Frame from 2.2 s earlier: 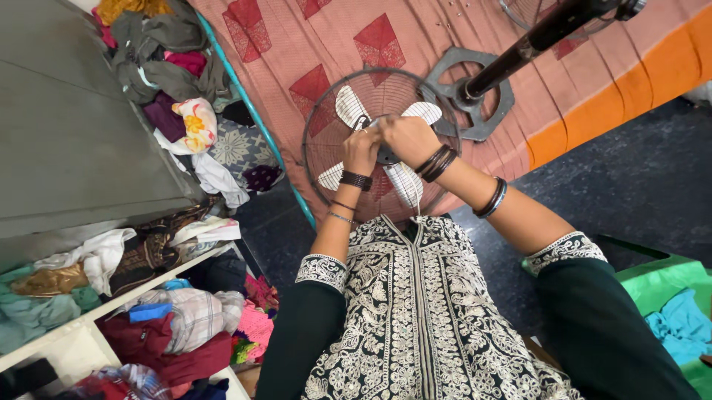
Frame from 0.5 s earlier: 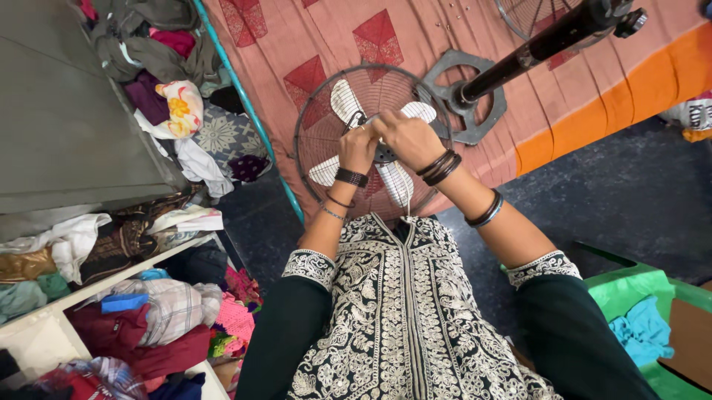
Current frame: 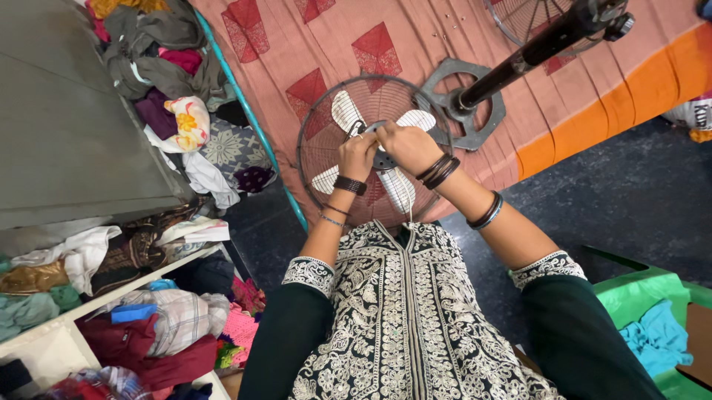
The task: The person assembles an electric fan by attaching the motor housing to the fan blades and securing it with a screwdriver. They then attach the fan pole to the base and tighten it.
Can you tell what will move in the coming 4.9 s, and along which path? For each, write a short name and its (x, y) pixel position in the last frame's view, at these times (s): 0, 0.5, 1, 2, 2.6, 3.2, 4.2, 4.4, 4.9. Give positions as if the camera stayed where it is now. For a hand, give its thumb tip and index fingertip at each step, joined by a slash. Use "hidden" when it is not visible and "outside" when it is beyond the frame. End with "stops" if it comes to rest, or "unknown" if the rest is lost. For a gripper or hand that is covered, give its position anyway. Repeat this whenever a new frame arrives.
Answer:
yellow-handled screwdriver: hidden (378, 141) (386, 144) (387, 143) (394, 125) (398, 127) (391, 123) (390, 129) (391, 130)
left hand: (380, 136)/(378, 132) (381, 138)/(380, 132) (382, 137)/(384, 132) (383, 135)/(382, 129) (389, 128)/(387, 113) (392, 130)/(394, 118) (392, 135)/(390, 119) (390, 132)/(390, 122) (391, 137)/(389, 127)
right hand: (388, 142)/(387, 135) (383, 140)/(390, 134) (390, 134)/(393, 128) (377, 130)/(395, 122) (377, 125)/(394, 118) (386, 134)/(393, 121) (388, 128)/(396, 115) (392, 138)/(386, 117) (396, 136)/(390, 119)

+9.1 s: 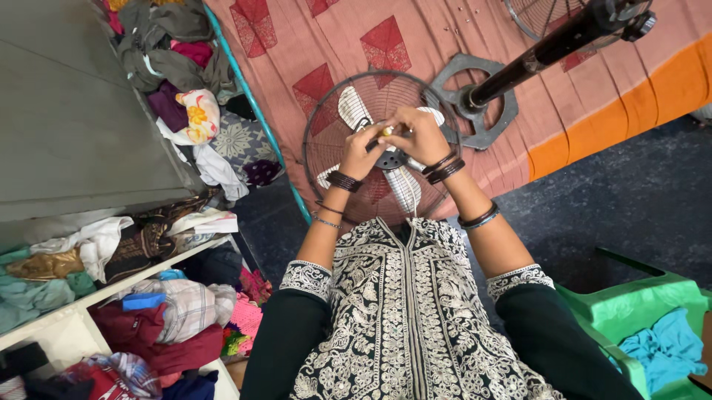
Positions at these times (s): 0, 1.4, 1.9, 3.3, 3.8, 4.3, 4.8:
yellow-handled screwdriver: (386, 132) (436, 107) (541, 83) outside outside (544, 1) (537, 20)
black telescopic fan pole: (558, 43) (558, 43) outside hidden outside outside outside
black locking knob: (637, 26) (637, 26) (637, 26) outside (540, 6) (513, 15) (522, 14)
left hand: (387, 139)/(386, 120) (430, 123)/(429, 106) (523, 45)/outside outside (542, 9)/outside outside outside
right hand: (383, 139)/(387, 124) (460, 102)/(464, 87) (584, 43)/(560, 56) outside outside outside/(525, 5) (503, 28)/(517, 8)

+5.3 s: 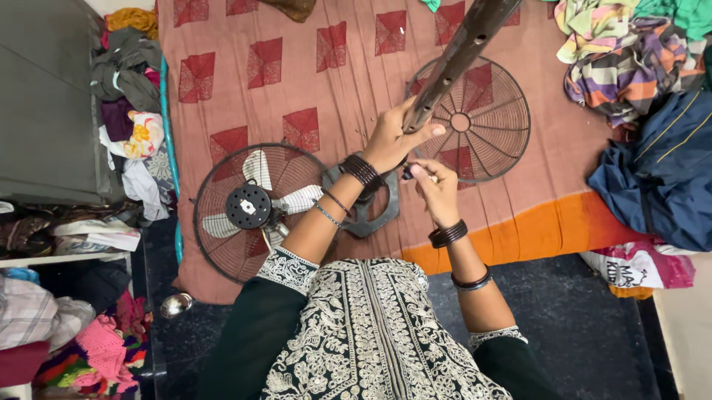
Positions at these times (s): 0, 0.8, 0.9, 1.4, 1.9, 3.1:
yellow-handled screwdriver: (433, 178) (426, 182) (424, 183) (422, 188) (423, 185) hidden
black telescopic fan pole: (429, 98) (429, 96) (428, 98) (414, 101) (417, 103) (410, 111)
left hand: (442, 129)/(434, 106) (431, 131)/(423, 115) (425, 133)/(425, 115) (420, 132)/(411, 107) (428, 133)/(416, 128) (411, 134)/(410, 125)
right hand: (407, 171)/(411, 161) (399, 175)/(404, 171) (399, 176)/(405, 170) (397, 184)/(413, 156) (398, 176)/(410, 157) (405, 176)/(406, 161)

